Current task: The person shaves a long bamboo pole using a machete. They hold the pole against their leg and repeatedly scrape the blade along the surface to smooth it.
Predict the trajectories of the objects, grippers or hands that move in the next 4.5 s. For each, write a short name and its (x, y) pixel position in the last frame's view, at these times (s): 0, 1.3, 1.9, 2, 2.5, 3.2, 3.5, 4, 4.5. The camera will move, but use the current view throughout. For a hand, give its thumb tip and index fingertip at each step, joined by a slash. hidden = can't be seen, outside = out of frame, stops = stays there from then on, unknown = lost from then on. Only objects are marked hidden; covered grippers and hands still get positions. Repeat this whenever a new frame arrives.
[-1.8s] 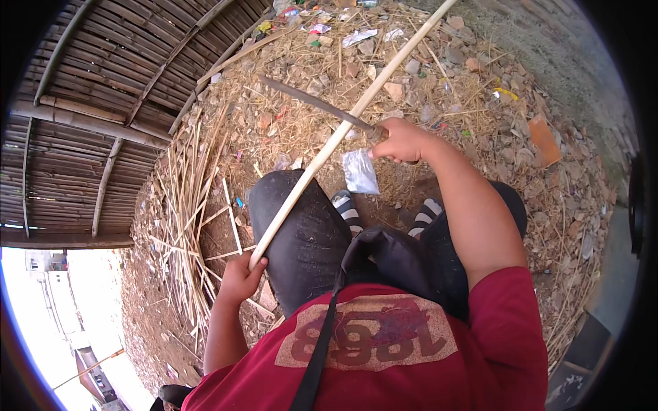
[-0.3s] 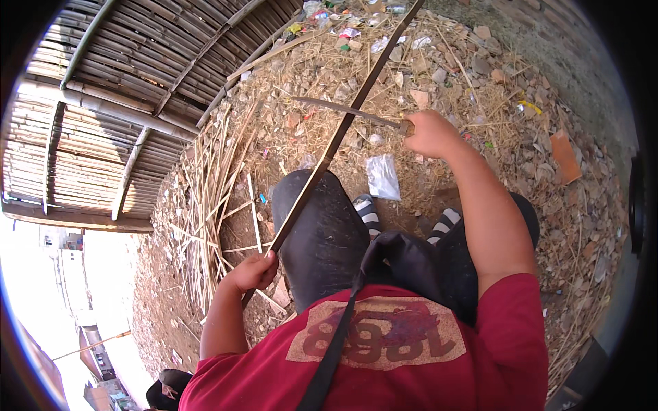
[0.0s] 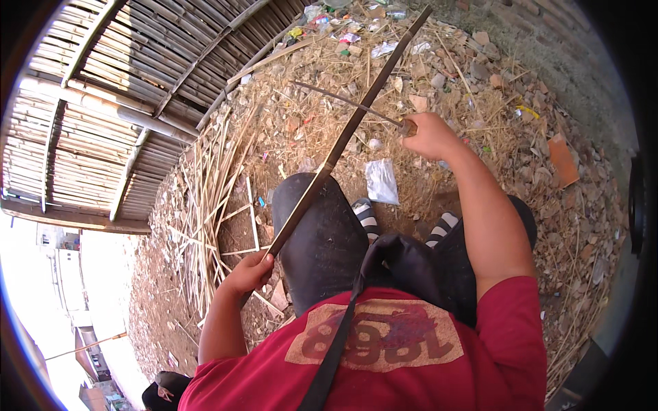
long split bamboo strip: (342, 142) (342, 150) (348, 153) (346, 153) (351, 150) (356, 137) (356, 134) (368, 134) (369, 131)
machete with wooden handle: (362, 107) (330, 166) (342, 153) (335, 155) (328, 172) (365, 124) (347, 152) (348, 144) (340, 149)
left hand: (272, 254)/(270, 270) (275, 263)/(276, 278) (270, 258)/(271, 281) (271, 261)/(272, 283) (274, 264)/(273, 278) (271, 260)/(273, 283) (269, 260)/(270, 285) (275, 263)/(275, 286) (279, 256)/(281, 281)
right hand: (408, 140)/(406, 129) (395, 177)/(388, 165) (393, 171)/(392, 167) (389, 172)/(389, 168) (387, 175)/(388, 165) (408, 160)/(412, 147) (403, 168)/(401, 155) (401, 169)/(398, 148) (391, 166)/(397, 152)

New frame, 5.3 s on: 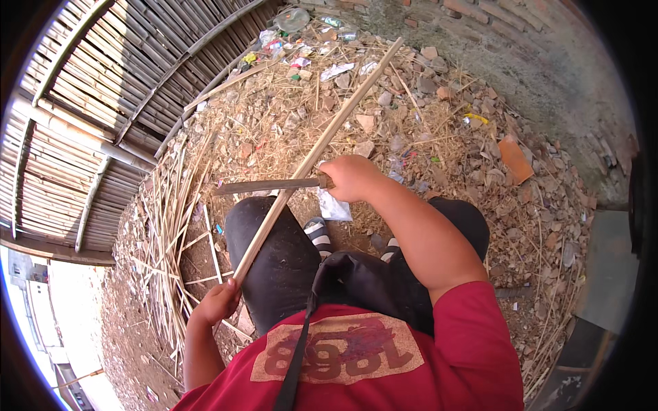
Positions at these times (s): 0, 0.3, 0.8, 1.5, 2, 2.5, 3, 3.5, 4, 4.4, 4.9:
long split bamboo strip: (309, 160) (305, 158) (302, 168) (297, 176) (296, 175) (301, 176) (297, 169) (300, 164) (303, 160) (309, 165) (303, 165)
machete with wooden handle: (280, 184) (266, 202) (266, 203) (275, 193) (293, 157) (273, 186) (284, 162) (272, 185) (275, 192) (282, 207) (315, 127)
left hand: (231, 278)/(236, 301) (229, 281)/(233, 302) (231, 283)/(235, 305) (245, 291)/(240, 300) (241, 286)/(236, 299) (233, 283)/(236, 303) (235, 279)/(239, 303) (233, 280)/(238, 303) (234, 279)/(241, 302) (233, 279)/(240, 303) (231, 275)/(238, 300)
right hand: (334, 189)/(330, 180) (322, 201)/(320, 190) (329, 200)/(324, 192) (337, 191)/(336, 185) (343, 187)/(340, 183) (333, 182)/(332, 173) (335, 180)/(332, 174) (332, 183)/(330, 178) (334, 183)/(330, 176) (338, 188)/(336, 183) (351, 160)/(351, 156)

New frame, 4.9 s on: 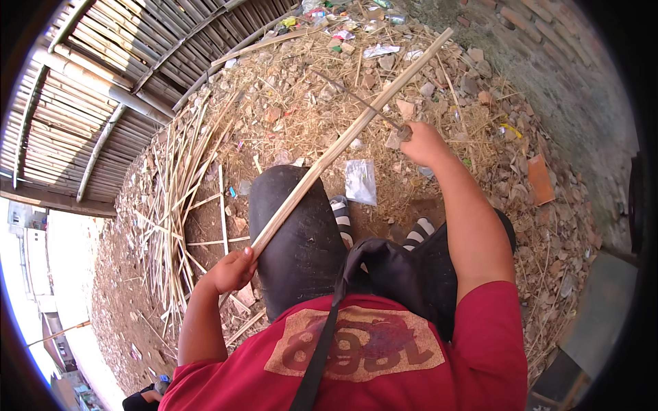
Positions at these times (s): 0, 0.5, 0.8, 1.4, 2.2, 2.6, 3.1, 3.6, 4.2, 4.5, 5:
long split bamboo strip: (344, 141) (337, 134) (328, 141) (328, 141) (340, 148) (343, 139) (347, 141) (330, 152) (340, 150) (336, 133) (339, 150)
machete with wooden handle: (365, 104) (327, 127) (366, 102) (365, 93) (316, 156) (331, 143) (388, 80) (372, 78) (352, 80) (305, 161) (349, 119)
left hand: (249, 247)/(251, 275) (245, 249)/(247, 276) (247, 249)/(248, 275) (241, 256)/(243, 276) (260, 274)/(250, 278) (262, 273)/(252, 277) (256, 273)/(238, 262) (191, 182)/(164, 104) (264, 241)/(248, 243) (255, 244)/(247, 259) (256, 242)/(242, 256)
right hand: (398, 146)/(398, 141) (380, 155)/(380, 149) (395, 146)/(395, 140) (399, 139)/(400, 134) (381, 170)/(378, 164) (386, 166)/(387, 154) (364, 136)/(374, 139) (365, 137)/(372, 140) (358, 148)/(365, 150) (368, 172)/(368, 164) (386, 161)/(387, 158)

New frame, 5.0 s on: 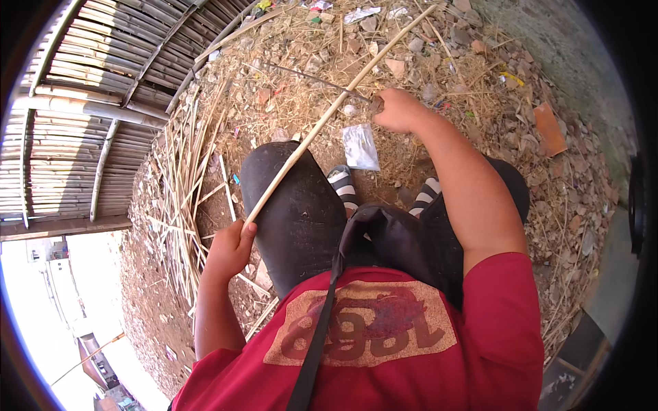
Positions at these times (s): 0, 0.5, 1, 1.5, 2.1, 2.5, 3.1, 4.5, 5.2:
long split bamboo strip: (325, 117) (311, 116) (313, 116) (311, 119) (311, 114) (308, 107) (336, 115) (290, 112) (314, 113)
machete with wooden handle: (329, 83) (288, 149) (300, 122) (285, 150) (303, 99) (304, 90) (320, 97) (325, 69) (313, 101)
left hand: (253, 223)/(243, 240) (251, 223)/(247, 239) (256, 216)/(249, 232) (256, 220)/(250, 234) (254, 221)/(248, 237) (250, 223)/(248, 244) (248, 237)/(240, 250) (241, 230)/(247, 246) (248, 241)/(246, 249)
right hand: (376, 120)/(377, 117) (355, 146)/(351, 138) (358, 134)/(358, 130) (353, 140)/(353, 136) (365, 122)/(365, 117) (369, 119)/(367, 114) (382, 120)/(381, 114) (367, 110)/(385, 102) (366, 126)/(377, 110)

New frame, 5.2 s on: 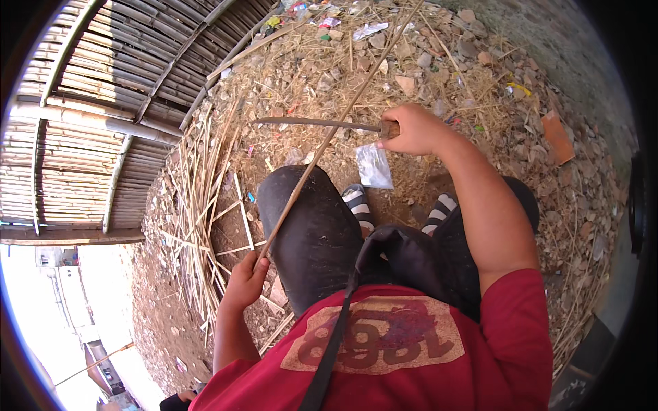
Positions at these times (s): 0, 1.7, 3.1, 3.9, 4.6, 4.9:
long split bamboo strip: (331, 134) (338, 135) (345, 130) (346, 121) (342, 134) (350, 128)
machete with wooden handle: (331, 123) (346, 119) (351, 114) (343, 110) (338, 124) (347, 116)
left hand: (266, 259)/(264, 267) (262, 246)/(263, 266) (263, 239)/(266, 258) (268, 241)/(272, 258) stops
right hand: (382, 147)/(393, 132) (393, 154)/(393, 146) (392, 154)/(397, 151) (380, 149)/(389, 128) (390, 144)/(397, 132) (400, 142)/(402, 132)

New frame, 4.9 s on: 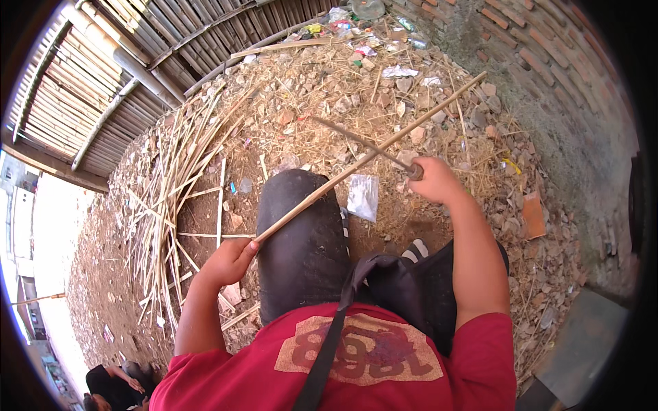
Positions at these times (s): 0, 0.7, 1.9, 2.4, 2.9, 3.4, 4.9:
long split bamboo strip: (368, 157) (366, 160) (374, 167) (374, 157) (377, 173) (381, 165) (349, 185)
machete with wooden handle: (368, 145) (366, 141) (394, 135) (413, 111) (429, 117) (439, 111) (356, 161)
left hand: (256, 243)/(250, 254) (256, 242)/(248, 252) (256, 242)/(237, 248) (258, 247)/(244, 254) (253, 260)/(243, 271) (272, 255)/(252, 247) (265, 262)/(253, 268)
right hand: (407, 184)/(411, 175) (403, 185)/(405, 181) (422, 174)/(423, 170) (419, 167)/(428, 166) (413, 154)/(415, 156) (415, 149)/(418, 151) (403, 186)/(407, 181)

